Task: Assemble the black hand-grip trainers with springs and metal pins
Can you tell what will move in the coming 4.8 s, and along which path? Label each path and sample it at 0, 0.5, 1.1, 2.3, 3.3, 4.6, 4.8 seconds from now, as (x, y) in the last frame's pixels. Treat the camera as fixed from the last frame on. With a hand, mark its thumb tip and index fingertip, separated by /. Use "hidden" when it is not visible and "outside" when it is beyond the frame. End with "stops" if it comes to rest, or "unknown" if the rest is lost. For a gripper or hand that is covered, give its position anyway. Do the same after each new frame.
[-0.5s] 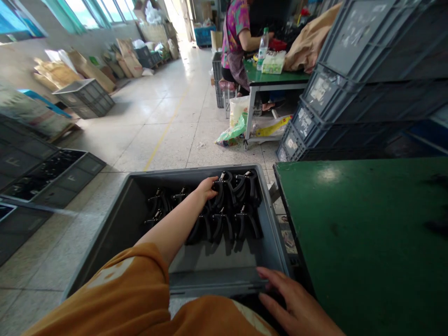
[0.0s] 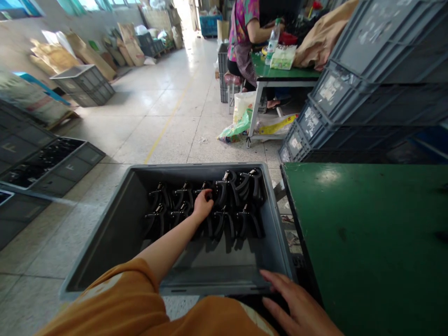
bunch of assembled black hand grips: (225, 189) (226, 188) (226, 187) (238, 179) hidden hidden hidden
left hand: (216, 202)/(213, 191) (224, 203)/(219, 199) (222, 200)/(220, 198) (238, 195)/(239, 179) (365, 318)/(378, 313) unknown

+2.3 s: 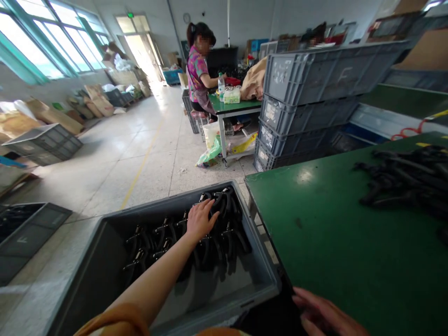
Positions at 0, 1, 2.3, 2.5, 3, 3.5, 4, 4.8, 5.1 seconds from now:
left hand: (212, 216)/(211, 201) (326, 292)/(335, 283) unknown

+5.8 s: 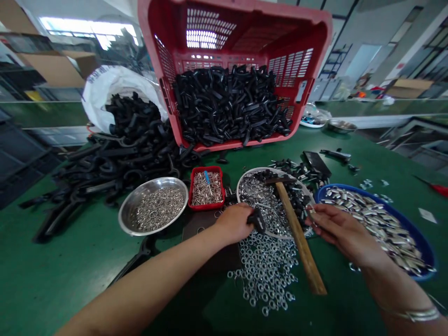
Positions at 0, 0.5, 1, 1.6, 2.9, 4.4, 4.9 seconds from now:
black slotted grip handle: (255, 221) (274, 221) (262, 201) (271, 206) (221, 255) (206, 244) (207, 248)
silver coil spring: (311, 212) (311, 220) (303, 220) (306, 224) (233, 222) (213, 213) (208, 217)
left hand: (252, 223)/(253, 222) (270, 218)/(270, 216) (257, 208)/(257, 201) (264, 209)/(267, 207) (233, 233)/(231, 234) (210, 217)/(214, 230) (212, 218)/(216, 224)
right hand: (315, 215)/(310, 210) (313, 224)/(308, 218) (304, 224)/(300, 217) (307, 228)/(302, 221) (236, 224)/(232, 216) (235, 256)/(231, 257) (216, 224)/(217, 218)

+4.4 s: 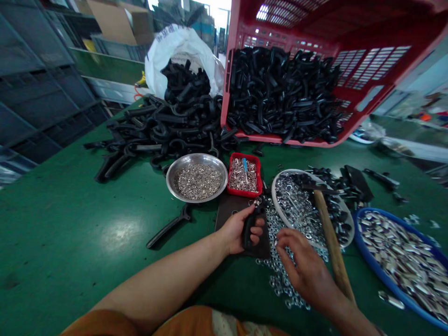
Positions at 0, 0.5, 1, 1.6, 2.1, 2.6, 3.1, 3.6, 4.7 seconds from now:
black slotted grip handle: (249, 229) (249, 231) (249, 229) (249, 227) (249, 229) (255, 212) (257, 206) (252, 207) (246, 210)
silver coil spring: (259, 203) (253, 205) (253, 204) (252, 203) (254, 203) (257, 198) (254, 195) (250, 193) (250, 197)
adjustment screw with black knob: hidden hidden hidden (265, 190) (265, 211) (252, 229) (264, 212) (263, 209) (264, 214)
left hand: (255, 205)/(259, 218) (258, 207)/(259, 213) (256, 205)/(258, 212) (255, 205)/(259, 214) (255, 207)/(260, 218) (246, 220)/(249, 221) (261, 208)/(255, 211) (264, 210)/(260, 205) (263, 209)/(255, 211)
right hand: (281, 248)/(276, 248) (264, 214)/(261, 208) (284, 193)/(279, 188) (268, 193)/(263, 191) (270, 217)/(263, 210) (261, 248)/(253, 234) (266, 213)/(266, 212) (270, 210)/(263, 221) (269, 211)/(266, 227)

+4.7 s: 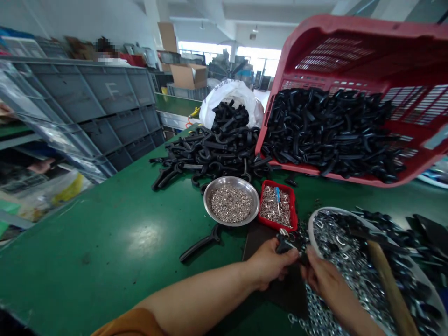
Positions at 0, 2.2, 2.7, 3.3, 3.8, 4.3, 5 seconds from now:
black slotted grip handle: (286, 247) (289, 256) (289, 256) (289, 256) (296, 262) (295, 263) (274, 256)
silver coil spring: (284, 232) (286, 260) (286, 260) (286, 260) (286, 260) (286, 260) hidden
adjustment screw with black knob: (302, 257) (275, 264) (275, 264) (275, 264) (275, 264) (275, 264) hidden
small metal pin: hidden hidden (277, 208) (284, 250) (284, 245) (282, 249) hidden
left hand: (303, 251)/(290, 250) (279, 205)/(274, 203) (278, 209)/(276, 209) (287, 248)/(284, 248) (289, 244)/(282, 240) (290, 251)/(281, 242) (250, 251)/(250, 249)

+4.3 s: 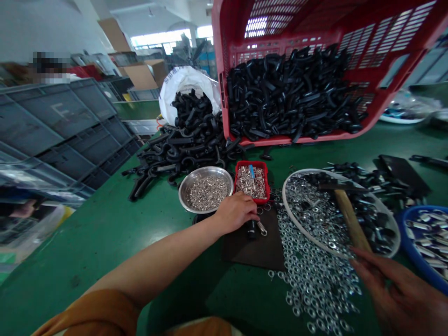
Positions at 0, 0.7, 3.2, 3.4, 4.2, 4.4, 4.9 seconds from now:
black slotted grip handle: (250, 228) (234, 227) (227, 227) (228, 236) (239, 238) (238, 235) (230, 230)
black hooked grip handle: (199, 219) (199, 219) (199, 219) (199, 219) (193, 227) (197, 230) (231, 208)
silver coil spring: (262, 228) hidden (251, 214) (256, 222) (269, 209) (264, 212) (259, 205)
adjustment screw with black knob: (251, 233) hidden (255, 232) (260, 239) (267, 236) (267, 234) hidden
wooden-handled hammer: (356, 232) (356, 232) hidden (365, 225) stops
left hand: (261, 219)/(254, 214) (227, 229)/(229, 227) (258, 246)/(241, 212) (269, 253)/(246, 217) (203, 230)/(193, 220) (205, 239)/(197, 227) (232, 196)/(242, 210)
right hand: (352, 273)/(350, 253) (244, 235)/(242, 214) unknown

